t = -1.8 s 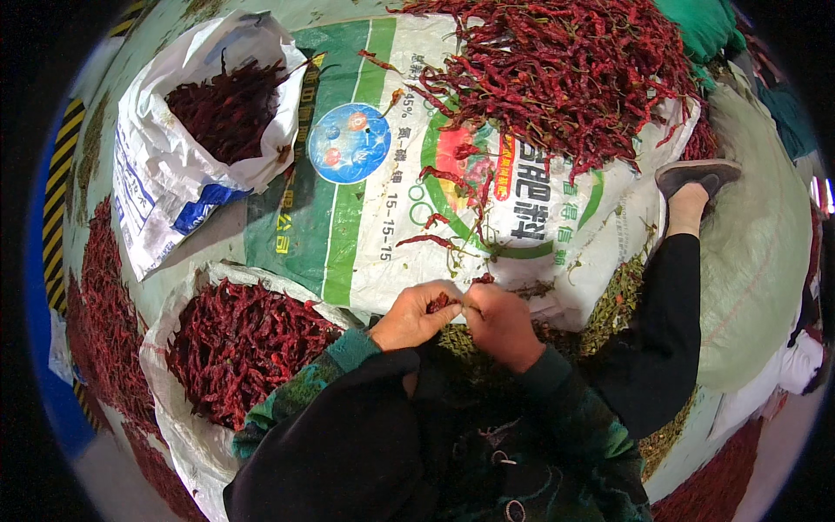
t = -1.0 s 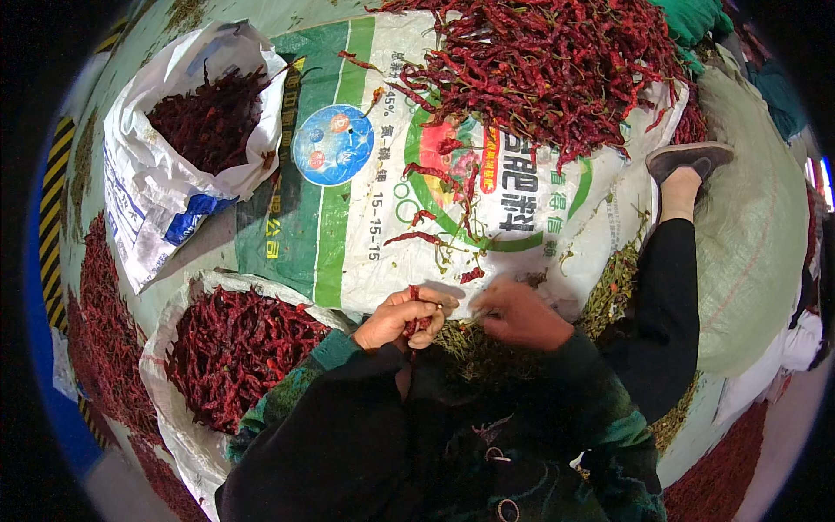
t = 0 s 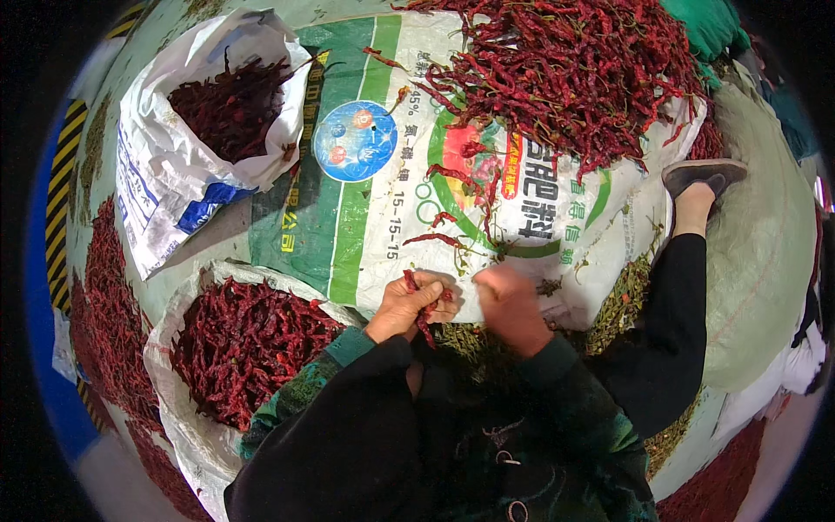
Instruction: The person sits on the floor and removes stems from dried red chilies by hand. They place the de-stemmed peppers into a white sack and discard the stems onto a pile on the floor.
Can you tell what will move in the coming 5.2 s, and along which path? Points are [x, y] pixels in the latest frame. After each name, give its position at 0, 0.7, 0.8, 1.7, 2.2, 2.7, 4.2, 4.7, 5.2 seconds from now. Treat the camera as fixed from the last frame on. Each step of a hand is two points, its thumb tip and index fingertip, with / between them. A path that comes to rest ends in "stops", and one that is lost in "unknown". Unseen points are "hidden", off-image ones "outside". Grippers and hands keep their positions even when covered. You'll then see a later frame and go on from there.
bunch of dried red chilies: [423, 311] [410, 299] [410, 298] [403, 272] [398, 271] [403, 272] [420, 278] [429, 286] [423, 285]
long thin red chili: [433, 238] [425, 273] [430, 272] hidden hidden hidden hidden hidden hidden
small curved red chili: [442, 217] [442, 217] [442, 217] [433, 274] hidden hidden hidden hidden hidden
wrinkled red chili: [450, 174] [450, 174] [450, 174] [450, 174] [450, 174] [460, 178] [449, 262] hidden hidden
left hand: [439, 288]/[447, 284] [420, 265]/[433, 268] [423, 265]/[435, 269] [425, 264]/[429, 263] [420, 258]/[430, 259] [421, 254]/[433, 256] [436, 265]/[443, 267] [445, 281]/[446, 282] [444, 284]/[447, 282]
right hand: [486, 285]/[482, 279] [451, 283]/[459, 282] [455, 284]/[462, 284] [435, 271]/[446, 273] [486, 212]/[493, 211] [480, 213]/[488, 215] [457, 273]/[464, 280] [449, 274]/[453, 270] [473, 227]/[474, 229]

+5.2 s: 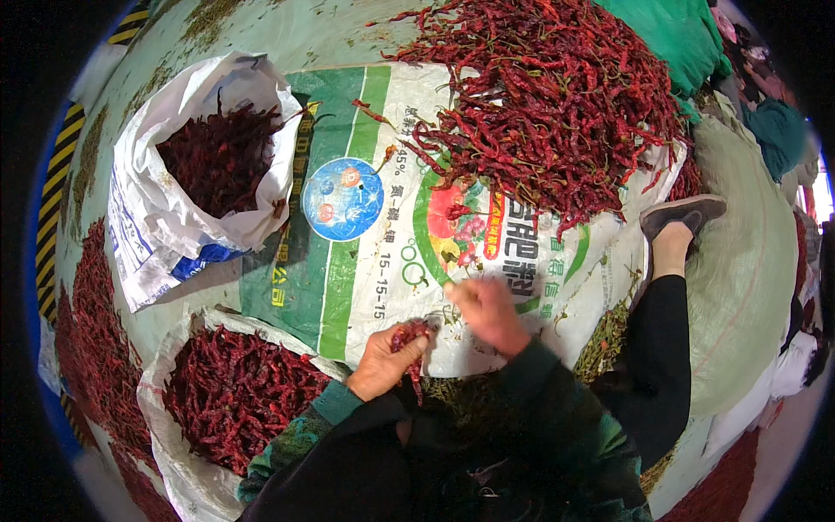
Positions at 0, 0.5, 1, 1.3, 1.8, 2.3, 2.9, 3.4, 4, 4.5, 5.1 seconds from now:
bunch of dried red chilies: [408, 345] [384, 329] [390, 326] [366, 335] [356, 331] [373, 318] [373, 320] [379, 332] hidden hidden hidden
stubby dark red chili: [458, 211] [424, 273] [401, 317] hidden hidden hidden hidden hidden hidden hidden hidden
long dried red chili: [424, 155] [424, 155] [424, 155] [424, 155] [401, 188] [398, 309] [398, 315] hidden hidden hidden hidden
left hand: [428, 344]/[431, 341] [404, 318]/[405, 307] [414, 326]/[413, 324] [388, 329]/[390, 324] [375, 319]/[377, 309] [384, 300]/[384, 295] [381, 303]/[381, 300] [393, 327]/[395, 321] [202, 416]/[187, 411] [210, 417]/[206, 403] [475, 377]/[487, 338]
right hand: [456, 287]/[456, 288] [448, 276]/[455, 280] [425, 311]/[431, 313] [423, 209]/[429, 203] [416, 201]/[421, 195] [415, 308]/[414, 299] [456, 301]/[459, 292] [425, 357]/[435, 361] [515, 321]/[518, 319] [451, 267]/[448, 245] [541, 361]/[531, 346]

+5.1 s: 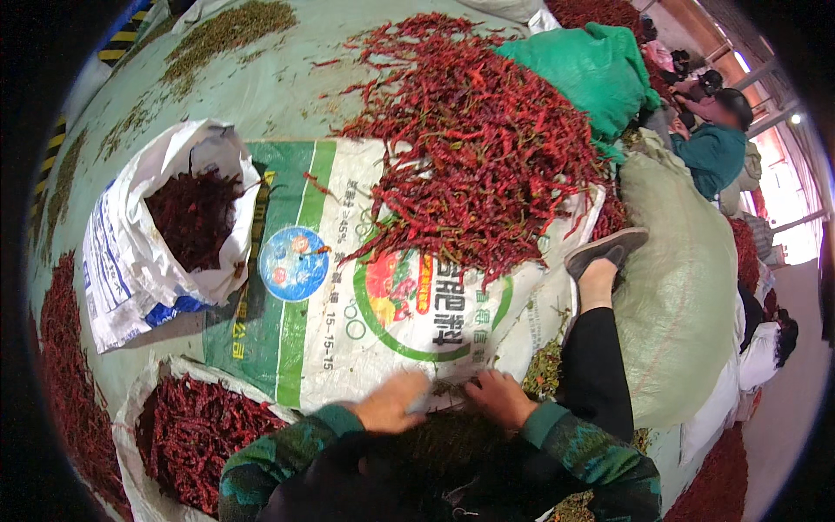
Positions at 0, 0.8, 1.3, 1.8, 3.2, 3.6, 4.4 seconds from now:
large clump of stemmed red chilies: [476, 196] [478, 192] [448, 170] [439, 221] stops
curved bright red chili: hidden hidden hidden [543, 222] [558, 230] [442, 356] [435, 385]
left hand: [420, 418]/[427, 383] [384, 409]/[389, 400] [387, 407]/[391, 398] [384, 410]/[389, 402] [373, 400]/[375, 401] [405, 356]/[417, 361] [407, 398]/[411, 405]
right hand: [481, 401]/[470, 388] [496, 225]/[518, 191] [484, 205]/[487, 156] [471, 350]/[469, 337] [547, 234]/[543, 241] [422, 370]/[429, 377] [406, 385]/[404, 388]

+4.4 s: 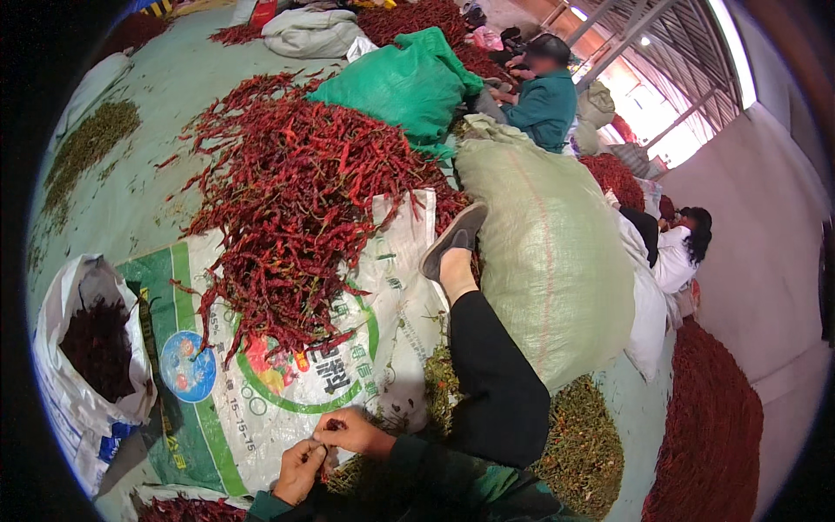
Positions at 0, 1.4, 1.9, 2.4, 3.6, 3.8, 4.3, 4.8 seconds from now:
curved bright red chili: [331, 427] [329, 468] [311, 448] [287, 457] hidden hidden hidden hidden
small bunch of red chilies: hidden hidden hidden [297, 464] [285, 453] [287, 449] [299, 444] hidden
left hand: [324, 447]/[332, 451] [334, 458]/[338, 454] [330, 443]/[334, 439] [291, 435]/[297, 436] [283, 436]/[289, 433] [290, 435]/[296, 436] [302, 433]/[307, 431] unknown
right hand: [318, 436]/[319, 439] [328, 463]/[339, 457] [337, 451]/[338, 457] [363, 335]/[359, 327] [317, 432]/[323, 425] [314, 429]/[318, 424] [314, 436]/[310, 430] [338, 423]/[337, 420]

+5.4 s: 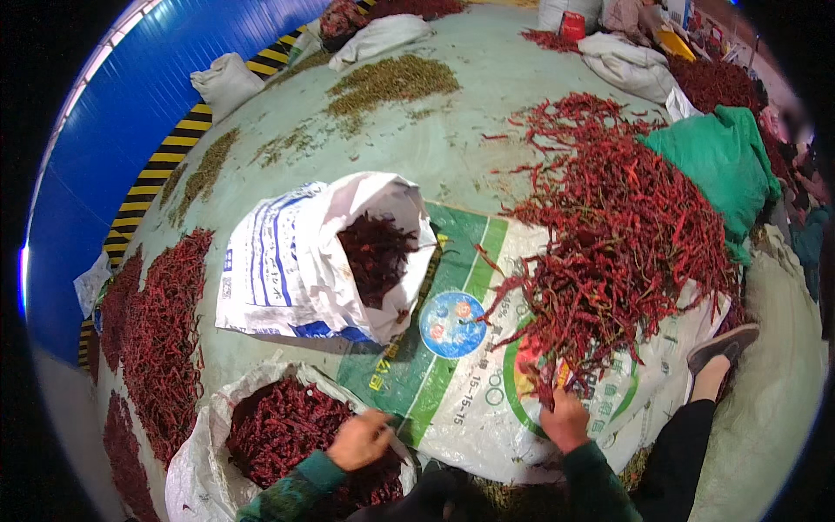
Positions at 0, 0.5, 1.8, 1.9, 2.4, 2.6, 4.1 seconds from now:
handful of dried red chilies: hidden [553, 424] [506, 467] [504, 464] [490, 444] [491, 448] [481, 448]
left hand: [390, 433]/[391, 419] [501, 438]/[507, 434] [515, 475]/[521, 469] [516, 470]/[522, 465] [506, 435]/[507, 443] [502, 432]/[505, 437] [497, 444]/[496, 449]
right hand: [547, 406]/[556, 394] [547, 437]/[547, 432] [523, 441]/[532, 441] [522, 436]/[535, 433] [515, 441]/[520, 439] [505, 449]/[505, 453] [527, 422]/[537, 425]

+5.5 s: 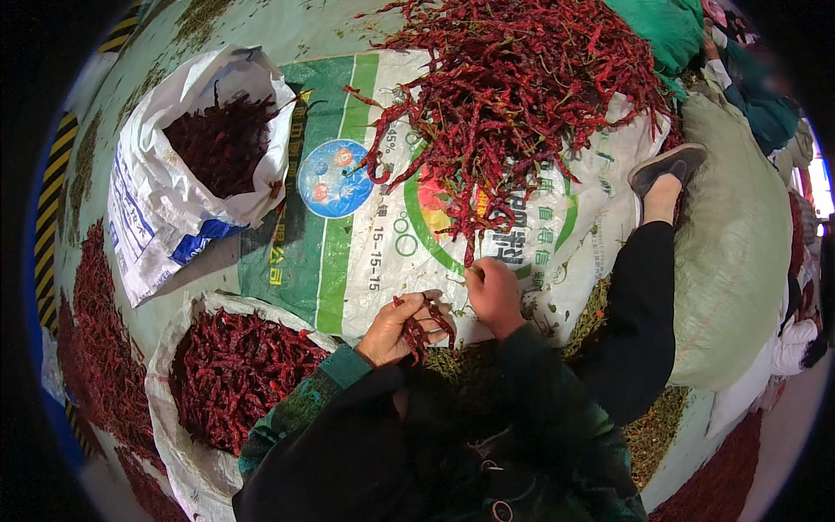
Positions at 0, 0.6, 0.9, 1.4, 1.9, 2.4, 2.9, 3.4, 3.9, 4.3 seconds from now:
handful of dried red chilies: [416, 329] [427, 324] [421, 322] [407, 319] [433, 308] [416, 304] [407, 306] [399, 303] [400, 301] [413, 307]
slender dark red chili: [470, 251] [454, 293] [435, 297] hidden hidden hidden hidden hidden hidden hidden
long bright red chili: [457, 219] [457, 219] [457, 219] [449, 243] [444, 281] [418, 275] [405, 267] [394, 262] [402, 270] [444, 275]
pale yellowish chili: hidden hidden hidden hidden hidden hidden [464, 240] [435, 307] [423, 305] [431, 302]
left hand: [418, 296]/[436, 296] [438, 302]/[445, 300] [432, 302]/[436, 298] [427, 292]/[428, 288] [454, 313]/[452, 312] [434, 302]/[432, 301] [418, 284]/[424, 285] [409, 277]/[413, 278] [418, 293]/[418, 296] [430, 302]/[422, 312]
right hand: [465, 274]/[475, 272] [456, 303]/[465, 313] [445, 305]/[454, 307] [450, 278]/[457, 279] [462, 294]/[465, 298] [474, 225]/[479, 218] [468, 268]/[465, 276] [450, 326]/[453, 321] [430, 315]/[436, 313] [433, 304]/[435, 309]

